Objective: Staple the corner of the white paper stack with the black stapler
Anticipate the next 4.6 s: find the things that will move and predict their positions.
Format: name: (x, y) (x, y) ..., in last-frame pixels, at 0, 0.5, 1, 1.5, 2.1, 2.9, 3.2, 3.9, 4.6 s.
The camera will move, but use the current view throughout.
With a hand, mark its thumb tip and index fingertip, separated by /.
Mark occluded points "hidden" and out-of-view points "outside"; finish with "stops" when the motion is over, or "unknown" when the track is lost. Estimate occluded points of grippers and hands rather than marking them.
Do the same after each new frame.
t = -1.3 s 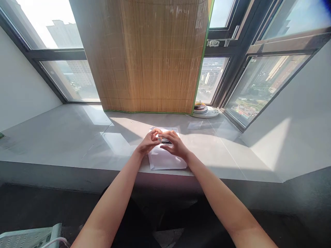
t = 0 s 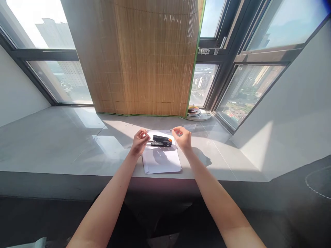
black stapler: (161, 141) (161, 141) (161, 141) (161, 141) (160, 139) (165, 134) stops
small metal staple strip: (171, 130) (190, 128) (188, 128) (185, 126) stops
small metal staple strip: hidden hidden hidden (127, 125) (144, 124) (152, 128) (155, 133) stops
left hand: (150, 136)/(145, 136) (146, 137)/(142, 136) (133, 135)/(132, 135) (125, 128)/(128, 126) (145, 125)/(144, 125) (153, 129)/(155, 128) (156, 135)/(157, 133) (158, 137)/(159, 130) (156, 137)/(157, 133)
right hand: (173, 130)/(173, 132) (189, 130)/(188, 130) (190, 129)/(186, 127) (186, 127)/(184, 126) (163, 140)/(161, 131) (166, 138)/(164, 133) stops

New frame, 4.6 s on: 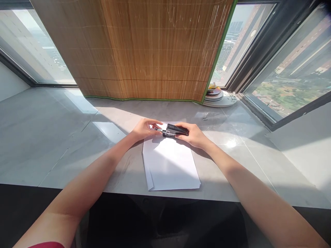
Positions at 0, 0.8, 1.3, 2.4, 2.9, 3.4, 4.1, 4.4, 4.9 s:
black stapler: (175, 131) (176, 131) (175, 131) (176, 129) (194, 120) (189, 123) (184, 124) stops
left hand: (162, 133)/(162, 126) (159, 134)/(159, 127) (157, 134)/(156, 127) (163, 128)/(161, 127) (152, 123)/(151, 124) (154, 120)/(153, 122) (155, 122)/(156, 124) stops
right hand: (176, 136)/(173, 128) (177, 136)/(172, 128) (177, 136)/(172, 128) (175, 133)/(174, 124) (193, 121)/(194, 116) (189, 124)/(184, 117) (187, 124)/(179, 119) stops

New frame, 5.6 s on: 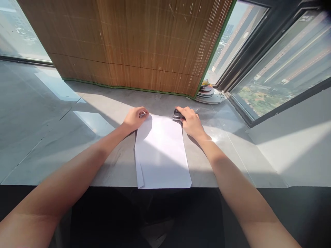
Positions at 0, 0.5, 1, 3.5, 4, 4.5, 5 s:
black stapler: (178, 116) (184, 115) (181, 109) (202, 134) stops
left hand: (148, 115)/(148, 116) (146, 117)/(147, 114) (147, 118)/(148, 118) (142, 111)/(132, 116) stops
right hand: (182, 119)/(175, 109) (186, 117)/(185, 110) (181, 113)/(183, 111) (221, 115)/(224, 124) (222, 115)/(224, 124) unknown

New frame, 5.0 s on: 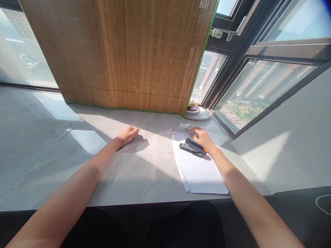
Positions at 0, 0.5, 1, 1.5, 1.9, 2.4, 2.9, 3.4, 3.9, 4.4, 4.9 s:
black stapler: (193, 147) (193, 147) (182, 148) (137, 143) (104, 143) (102, 144) (102, 144) (102, 144) (103, 143) (128, 146) (148, 142)
white paper stack: (198, 163) (198, 163) (186, 163) (134, 161) (101, 163) (99, 163) (99, 163) (99, 163) (99, 163) (125, 165) (151, 160)
small metal staple strip: (187, 128) (187, 129) (176, 128) (156, 127) (137, 125) (115, 124) stops
left hand: (140, 130)/(131, 135) (141, 131)/(130, 134) (120, 116)/(113, 125) (50, 118)/(54, 131) (57, 118)/(56, 130) (66, 116)/(63, 128) (68, 112)/(66, 126) (100, 134)/(99, 133) (101, 145)/(109, 141) (125, 150)/(134, 144) (146, 147)/(154, 138)
right hand: (192, 135)/(189, 132) (190, 136)/(185, 133) (178, 134)/(174, 130) (142, 130)/(139, 130) (115, 130)/(112, 130) (178, 128)/(178, 130) (189, 127)/(188, 129) (189, 128)/(187, 130) (189, 128)/(186, 129) (180, 129)/(178, 131) (156, 143)/(155, 135)

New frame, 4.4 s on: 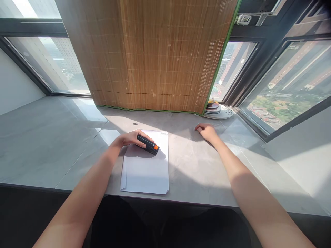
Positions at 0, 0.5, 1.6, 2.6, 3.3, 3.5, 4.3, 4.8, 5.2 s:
black stapler: (148, 144) (166, 141) (168, 137) (169, 138) (168, 138) (168, 138) (171, 129) (170, 129) (174, 132)
white paper stack: (146, 162) (169, 158) (163, 155) stops
small metal staple strip: hidden hidden hidden hidden hidden hidden hidden (161, 127) (151, 116)
left hand: (146, 148)/(153, 143) (165, 146)/(172, 137) (158, 130)/(162, 132) (153, 127)/(155, 127) (153, 126)/(155, 126) (152, 126)/(155, 127) (158, 119)/(163, 125) (163, 126)/(164, 129) (151, 115)/(151, 121)
right hand: (198, 129)/(196, 130) (174, 142)/(173, 134) (172, 140)/(169, 136) (179, 138)/(174, 136) (174, 133)/(173, 132) (170, 142)/(168, 135) (178, 135)/(170, 133) (176, 137)/(169, 136) (177, 137)/(175, 131)

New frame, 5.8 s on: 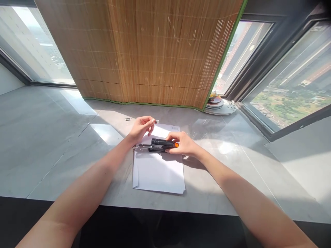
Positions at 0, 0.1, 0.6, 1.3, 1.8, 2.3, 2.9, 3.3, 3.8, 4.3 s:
black stapler: (163, 145) (164, 146) (165, 146) (165, 146) (165, 146) (165, 146) (164, 145) (166, 140) (172, 133) (171, 133)
small metal staple strip: (128, 119) (128, 119) (128, 119) (128, 119) hidden hidden hidden (141, 112) (156, 120) (159, 124)
small metal staple strip: (156, 121) (156, 122) (160, 131) (196, 119) (204, 121) (209, 121) stops
left hand: (157, 120)/(154, 125) (157, 121)/(155, 126) (162, 130)/(160, 133) (161, 129)/(161, 131) (133, 112)/(138, 116) (132, 123)/(132, 124) (131, 124)/(135, 125) (139, 115)/(143, 115) (156, 118)/(155, 119) (161, 128)/(159, 121)
right hand: (168, 150)/(167, 146) (168, 151)/(167, 145) (167, 139)/(161, 136) (196, 121)/(193, 119) (205, 125)/(203, 124) (170, 145)/(166, 138) (168, 150)/(164, 146) (169, 144)/(167, 140) (173, 137)/(175, 134) (173, 138)/(175, 135)

